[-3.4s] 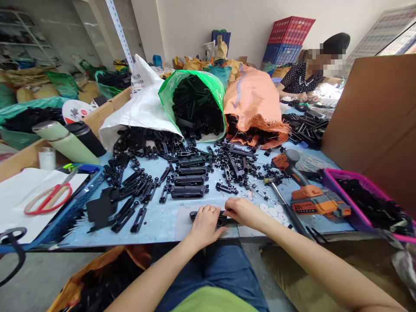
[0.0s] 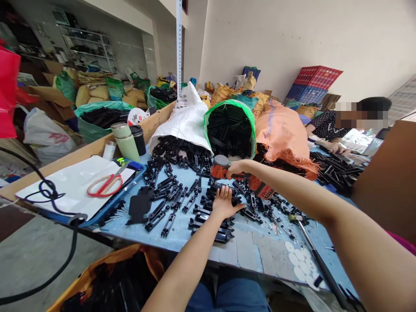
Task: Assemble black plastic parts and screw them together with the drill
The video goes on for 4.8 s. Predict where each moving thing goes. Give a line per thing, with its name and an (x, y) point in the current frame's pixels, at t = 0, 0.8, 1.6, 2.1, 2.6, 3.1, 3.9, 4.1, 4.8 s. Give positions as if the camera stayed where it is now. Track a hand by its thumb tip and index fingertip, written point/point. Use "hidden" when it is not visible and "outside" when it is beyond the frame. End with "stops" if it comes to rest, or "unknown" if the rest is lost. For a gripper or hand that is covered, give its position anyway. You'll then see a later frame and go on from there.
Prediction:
orange and grey cordless drill: (243, 174) (234, 186) (221, 204) (220, 215) (246, 197) (265, 184) (268, 204) (268, 207) (267, 233)
left hand: (243, 205)/(230, 189) (243, 211)/(230, 194) (241, 228)/(228, 206) (240, 226)/(230, 207) (231, 202)/(227, 191) (228, 199)/(227, 189) (235, 227)/(229, 208) (235, 235)/(227, 210) (229, 245)/(225, 219)
right hand: (230, 179)/(231, 178) (227, 193)/(230, 193) (218, 210)/(221, 209) (215, 226)/(216, 220) unknown

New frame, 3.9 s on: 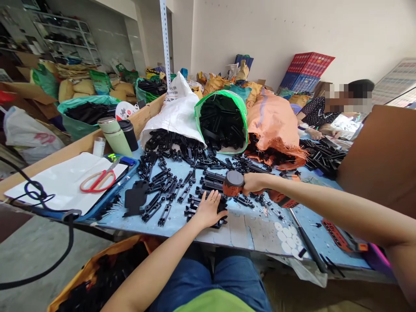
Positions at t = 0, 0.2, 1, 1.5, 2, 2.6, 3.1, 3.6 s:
orange and grey cordless drill: (254, 186) (253, 188) (251, 210) (315, 218) (339, 209) (332, 212) hidden hidden
bunch of assembled black plastic parts: (209, 198) (209, 198) (209, 198) (209, 198) (209, 198) (210, 196) (218, 208) (145, 287)
left hand: (228, 211)/(222, 194) (228, 217)/(221, 196) (222, 227)/(218, 205) (221, 224)/(219, 203) (199, 217)/(197, 212) (204, 220)/(208, 224) (205, 221)/(204, 215) outside
right hand: (248, 194)/(249, 194) (246, 197)/(247, 195) (245, 220)/(245, 217) (286, 208)/(288, 208) (318, 187)/(328, 193) (216, 182)/(213, 178) (214, 196)/(212, 194) outside/(103, 281)

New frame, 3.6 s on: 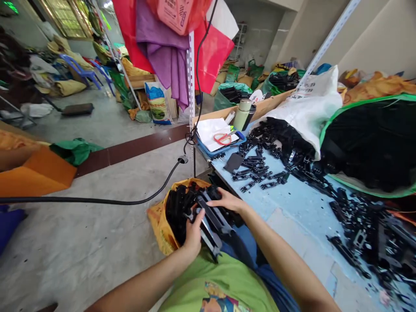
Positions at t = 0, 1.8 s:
bunch of assembled black plastic parts: (213, 218) (201, 207)
left hand: (201, 212)/(197, 204) (159, 228)/(157, 243)
right hand: (210, 205)/(210, 191) (188, 220)/(198, 195)

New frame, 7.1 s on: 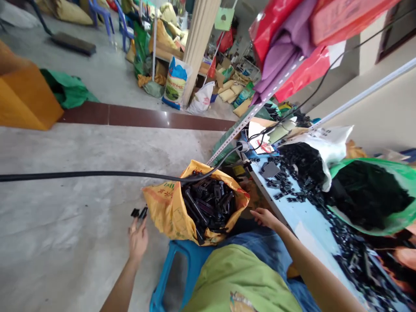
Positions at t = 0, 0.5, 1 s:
single black plastic part: (139, 214) (220, 193) hidden
left hand: (144, 227)/(148, 217) (215, 200)/(220, 196) (208, 235)/(210, 230)
right hand: (250, 211)/(254, 218) (236, 219)/(237, 214) (242, 231)/(238, 227)

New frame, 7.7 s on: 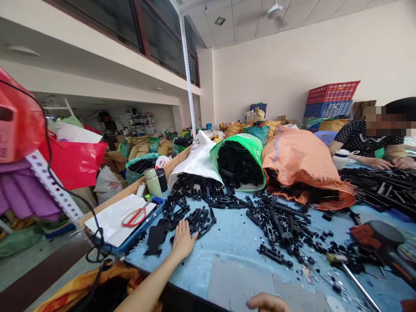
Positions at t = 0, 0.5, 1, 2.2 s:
bunch of slotted black plastic links: (190, 224) (183, 210) (197, 218) (196, 213)
left hand: (196, 234)/(189, 224) (186, 192)/(176, 192) (200, 200)/(194, 197) (212, 229)/(211, 224)

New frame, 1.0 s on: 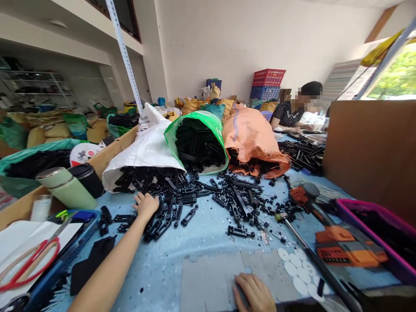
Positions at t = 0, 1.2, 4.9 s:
bunch of slotted black plastic links: (158, 217) (153, 217) (147, 217)
left hand: (158, 196)/(149, 193) (178, 231)/(176, 224) (167, 277)/(167, 272)

